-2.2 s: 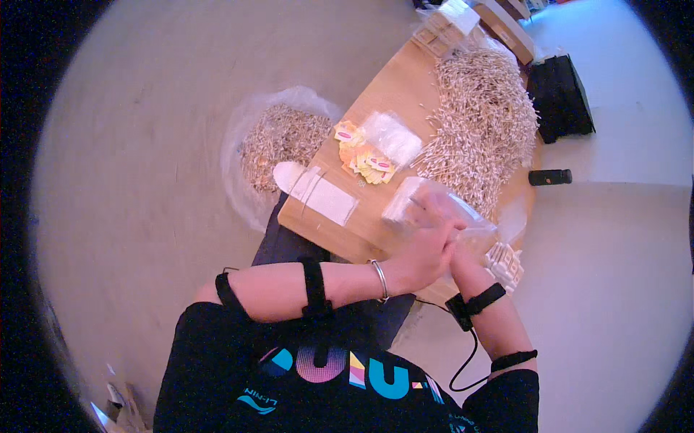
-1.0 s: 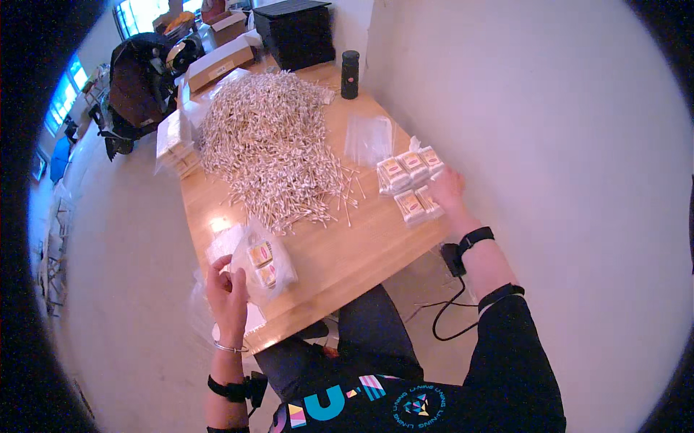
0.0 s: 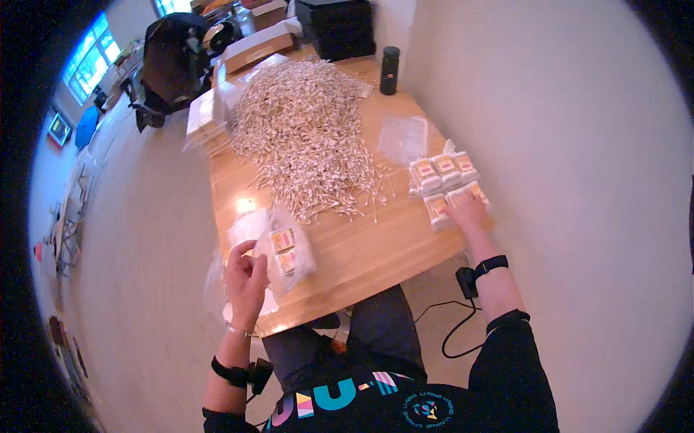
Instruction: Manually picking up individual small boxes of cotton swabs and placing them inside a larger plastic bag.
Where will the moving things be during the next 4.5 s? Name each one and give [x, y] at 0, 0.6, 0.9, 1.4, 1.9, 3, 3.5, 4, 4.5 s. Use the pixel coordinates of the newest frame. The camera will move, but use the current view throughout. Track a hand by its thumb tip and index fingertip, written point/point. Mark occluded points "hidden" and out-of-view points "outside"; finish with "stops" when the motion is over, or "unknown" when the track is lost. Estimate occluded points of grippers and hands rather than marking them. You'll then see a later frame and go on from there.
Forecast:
clear plastic bag: [284, 249] [286, 258] [277, 244] [293, 240] [300, 235] [295, 241] [295, 236] [277, 239] [277, 240]
bunch of cotton swab packs: [460, 201] [235, 247] [264, 250] [284, 252] [295, 239] hidden hidden hidden hidden
left hand: [260, 258]/[256, 247] [262, 242]/[267, 237] [252, 246]/[259, 237] [304, 271]/[281, 247] [305, 270]/[285, 247] [282, 273]/[263, 250] [302, 247]/[304, 245] [291, 244]/[292, 237] [297, 254]/[290, 240]
right hand: [446, 209]/[469, 192] [270, 259]/[266, 217] [283, 260]/[278, 240] [304, 244]/[289, 228] [315, 231]/[309, 212] [305, 256]/[306, 249] [305, 230]/[302, 207] [317, 213]/[317, 195] [426, 214]/[446, 206]

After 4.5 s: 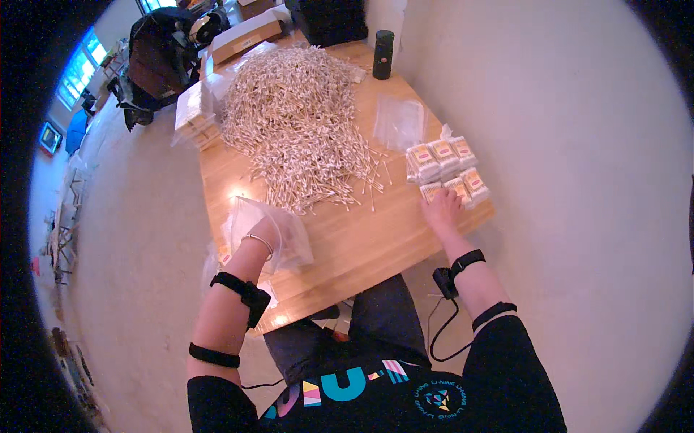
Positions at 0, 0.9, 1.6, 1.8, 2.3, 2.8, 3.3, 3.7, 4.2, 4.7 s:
clear plastic bag: [271, 234] [263, 242] [271, 238] [270, 237] [287, 231] [284, 232] [284, 235] [284, 239] [290, 240] [273, 241]
small cotton swab pack: [433, 194] [354, 196] [269, 228] [280, 231] [284, 237] [286, 237] [281, 237] hidden hidden hidden
left hand: [292, 247]/[285, 234] [238, 248]/[223, 242] [249, 240]/[249, 240] [257, 246]/[255, 245] [303, 269]/[300, 274] [288, 261]/[290, 270] [275, 263]/[275, 273] [288, 239]/[287, 235] [293, 244]/[298, 230] [282, 263]/[283, 243]
right hand: [422, 200]/[443, 191] [345, 201]/[350, 188] [284, 244]/[279, 226] [293, 234]/[283, 224] [294, 226]/[289, 222] [301, 239]/[298, 228] [296, 249]/[291, 244] [309, 224]/[307, 199] [291, 224]/[280, 208] [280, 234]/[266, 230]

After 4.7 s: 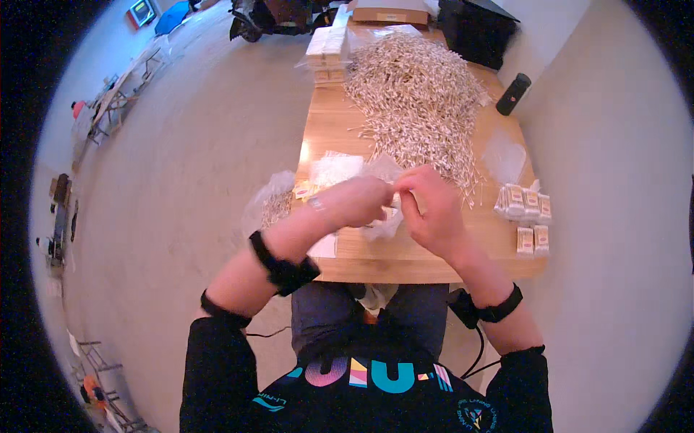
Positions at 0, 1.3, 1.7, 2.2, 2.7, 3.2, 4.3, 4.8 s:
clear plastic bag: [384, 198] [392, 204] [392, 204] [380, 202] [376, 199] [360, 197] [369, 193] [366, 202]
small cotton swab pack: [544, 206] [544, 206] [544, 206] [544, 206] [544, 206] [546, 204] [500, 164] [362, 198]
left hand: [368, 223]/[376, 205] [366, 213]/[362, 200] [361, 205]/[357, 194] [360, 197]/[356, 181] [387, 213]/[393, 210] [372, 220]/[369, 208] [378, 213]/[377, 208] [348, 186]/[342, 182]
right hand: [402, 195]/[395, 185] [381, 208]/[381, 204] [382, 204]/[380, 202] [385, 198]/[384, 188] [394, 193]/[396, 169] [540, 196]/[544, 195] [506, 167]/[506, 160] [378, 196]/[378, 177]

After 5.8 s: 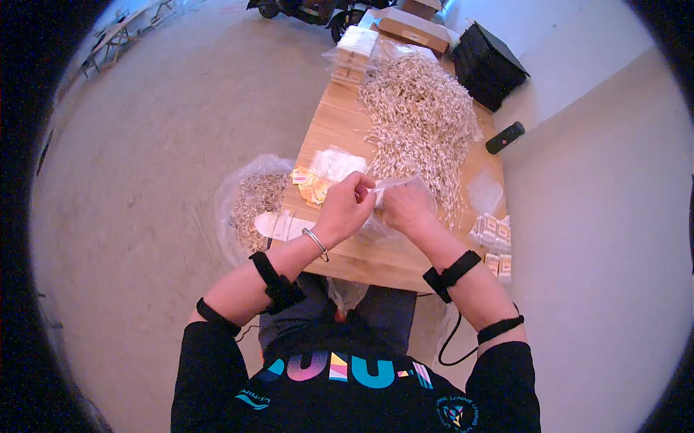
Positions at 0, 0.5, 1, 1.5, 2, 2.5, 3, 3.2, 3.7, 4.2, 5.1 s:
clear plastic bag: [399, 205] [395, 203] [394, 205] [395, 208] [403, 208] [391, 208] [385, 203] [400, 203] [394, 207] [395, 211] [400, 210]
left hand: [373, 193]/[368, 188] [370, 191]/[365, 184] [370, 193]/[366, 186] [372, 194]/[368, 187] [401, 200]/[413, 191] [379, 214]/[383, 201] [385, 207]/[387, 204] [392, 194]/[392, 187] [378, 196]/[375, 183] [375, 196]/[374, 180] [393, 194]/[400, 178]
right hand: [389, 209]/[394, 206] [381, 216]/[384, 208] [378, 219]/[378, 213] [382, 220]/[382, 214] [392, 219]/[394, 201] [419, 208]/[420, 192] [420, 202]/[415, 185] [434, 199]/[434, 183] [395, 221]/[387, 207] [388, 217]/[383, 211] [385, 213]/[385, 208]

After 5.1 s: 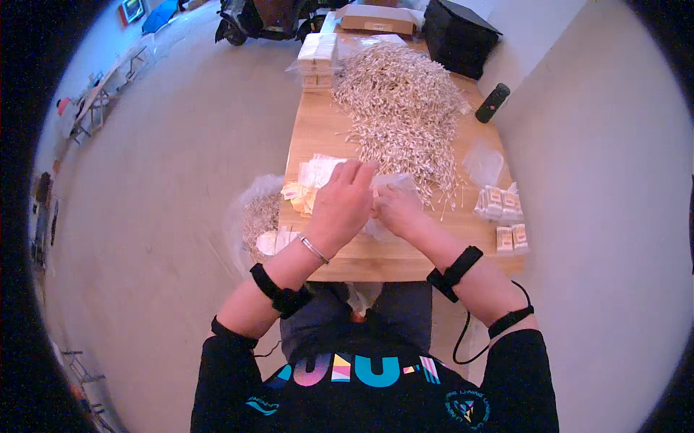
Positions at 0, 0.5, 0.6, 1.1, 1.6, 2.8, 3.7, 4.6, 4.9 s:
clear plastic bag: [386, 204] [386, 208] [393, 205] [369, 196] [347, 197] [375, 194] [377, 194] [385, 199] [384, 200]
small cotton swab pack: [493, 198] [493, 198] [493, 198] [493, 198] hidden [478, 156] [376, 191] [380, 202] [378, 200]
left hand: [368, 190]/[372, 173] [396, 191]/[396, 183] [395, 201]/[397, 193] [367, 212]/[371, 203] [353, 209]/[355, 201] [376, 212]/[378, 197] [356, 189]/[354, 177] stops
right hand: [376, 209]/[376, 204] [390, 221]/[398, 204] [407, 209]/[419, 199] [395, 199]/[391, 207] [486, 180]/[484, 184] [482, 162]/[487, 147] [381, 198]/[380, 183] [384, 223]/[377, 204] [378, 218]/[374, 203]

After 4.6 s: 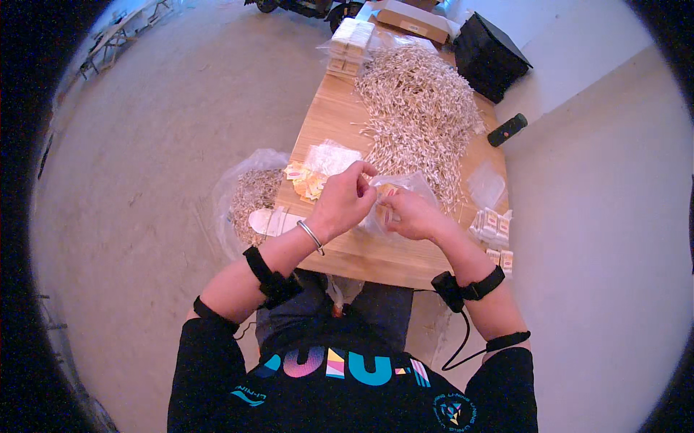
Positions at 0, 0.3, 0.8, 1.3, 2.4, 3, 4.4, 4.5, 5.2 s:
clear plastic bag: [397, 201] [396, 201] [396, 201] [390, 199] [395, 205] [389, 207] [402, 204] [403, 201] [413, 183]
small cotton swab pack: [388, 202] [386, 200] [385, 199] [378, 200] [390, 206] [390, 201] [386, 197] [389, 195] [434, 207]
left hand: [373, 189]/[372, 174] [373, 187]/[372, 174] [372, 189]/[371, 175] [373, 190]/[377, 174] [381, 216]/[384, 208] [379, 215]/[380, 203] [378, 219]/[385, 217] [375, 217]/[385, 212] [436, 228]/[425, 208]
right hand: [388, 224]/[384, 203] [383, 217]/[382, 202] [384, 213]/[384, 205] [389, 202]/[384, 193] [425, 215]/[427, 210] [391, 246]/[396, 218] [387, 217]/[398, 209] [391, 215]/[403, 207] [433, 224]/[441, 202]

